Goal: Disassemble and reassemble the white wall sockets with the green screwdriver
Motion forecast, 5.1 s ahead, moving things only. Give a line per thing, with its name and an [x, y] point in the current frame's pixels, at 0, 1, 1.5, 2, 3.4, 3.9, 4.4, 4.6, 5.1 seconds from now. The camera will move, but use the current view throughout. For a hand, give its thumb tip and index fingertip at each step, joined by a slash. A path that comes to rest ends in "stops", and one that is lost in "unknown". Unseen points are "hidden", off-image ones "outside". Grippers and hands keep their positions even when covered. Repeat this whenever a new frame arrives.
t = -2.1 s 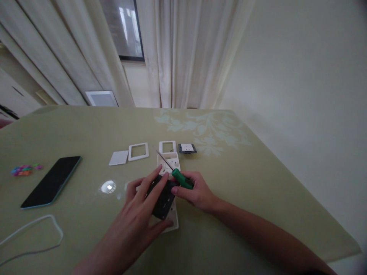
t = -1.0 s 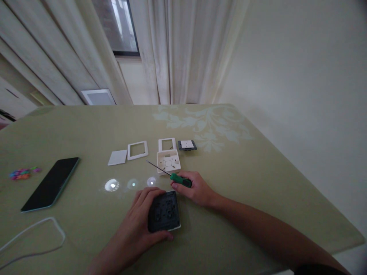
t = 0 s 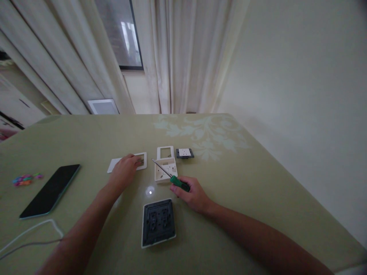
green-handled screwdriver: [174, 180] [178, 186] [177, 194] [177, 195] [180, 192] stops
small metal screw: hidden [141, 206] hidden hidden [150, 219] [151, 224] [150, 229] [150, 229] [148, 224]
left hand: [138, 161]/[142, 161] [139, 205]/[141, 209] [144, 215]/[153, 208] [144, 215]/[152, 210] [144, 222]/[152, 225] [145, 227]/[153, 228] [146, 231]/[150, 234] [147, 230]/[148, 235] [150, 253]/[155, 209]
right hand: [170, 188]/[173, 192] [169, 217]/[176, 199] [170, 215]/[173, 204] [170, 214]/[172, 204] [174, 206]/[175, 202] stops

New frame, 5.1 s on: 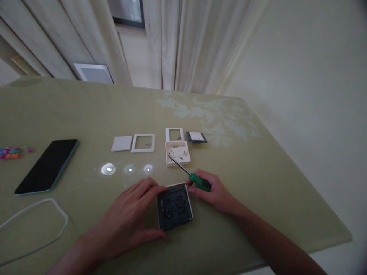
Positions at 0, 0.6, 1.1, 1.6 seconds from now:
green-handled screwdriver: [193, 177] [193, 178] [196, 177] [184, 194]
left hand: [164, 231]/[168, 192] [160, 222]/[167, 189] [161, 226]/[168, 191] [163, 227]/[168, 194]
right hand: [188, 190]/[187, 186] [188, 190]/[187, 186] [207, 183]/[197, 175] [174, 207]/[183, 187]

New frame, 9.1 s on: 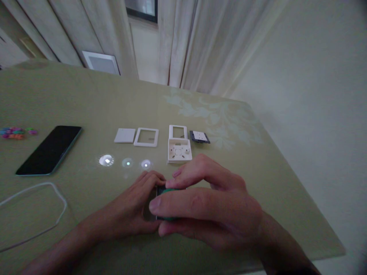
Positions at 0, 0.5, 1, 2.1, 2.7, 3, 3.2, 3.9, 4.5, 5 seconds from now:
green-handled screwdriver: [165, 194] [172, 207] [182, 210] [270, 165] [274, 152] [259, 148] [260, 148] [259, 150] stops
dark grey switch module: hidden [169, 210] [174, 210] [178, 204] stops
small metal screw: [151, 139] [151, 139] [151, 139] hidden [193, 188] [189, 194] [189, 193] [188, 194] hidden hidden
right hand: [165, 228]/[160, 209] [167, 224]/[159, 194] [171, 226]/[149, 208] [266, 144]/[267, 129] [266, 132]/[280, 126] [252, 130]/[268, 122] [256, 129]/[268, 122] [252, 133]/[267, 125] [249, 136]/[265, 127] [249, 137]/[263, 130]

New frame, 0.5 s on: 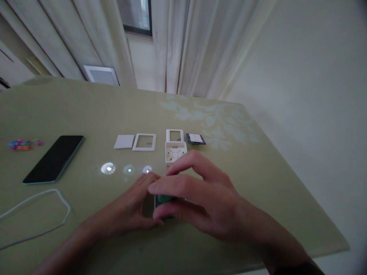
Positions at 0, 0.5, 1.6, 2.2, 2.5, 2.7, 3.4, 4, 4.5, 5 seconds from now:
green-handled screwdriver: [163, 199] [173, 203] [245, 157] [248, 145] [237, 143] [237, 143] [237, 145] [236, 146] [235, 147] [229, 159]
dark grey switch module: [166, 209] [171, 209] [175, 203] [175, 203] [175, 203] [175, 203] [175, 203] [175, 203] [175, 203] [176, 200]
small metal screw: [149, 143] [149, 143] hidden [189, 188] [186, 193] [186, 193] [185, 194] hidden hidden hidden
left hand: [160, 215]/[168, 195] [161, 219]/[166, 197] [145, 139]/[145, 142] [183, 186]/[188, 191] [185, 191]/[184, 196] [185, 191]/[185, 196] [184, 194]/[184, 197] [182, 200]/[185, 205] [183, 194]/[183, 203] [182, 205]/[187, 186]
right hand: [158, 213]/[151, 188] [163, 217]/[143, 200] [237, 138]/[240, 126] [240, 129]/[251, 123] [230, 128]/[243, 120] [232, 127]/[243, 121] [229, 131]/[242, 123] [227, 133]/[239, 125] [227, 135]/[237, 128] [207, 153]/[223, 154]

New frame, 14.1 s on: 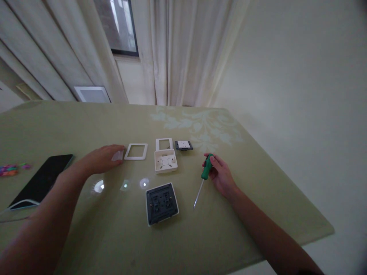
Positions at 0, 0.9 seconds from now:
white rocker cover: [119, 155] [162, 195]
left hand: [123, 160]/[126, 151] [156, 217]/[164, 197]

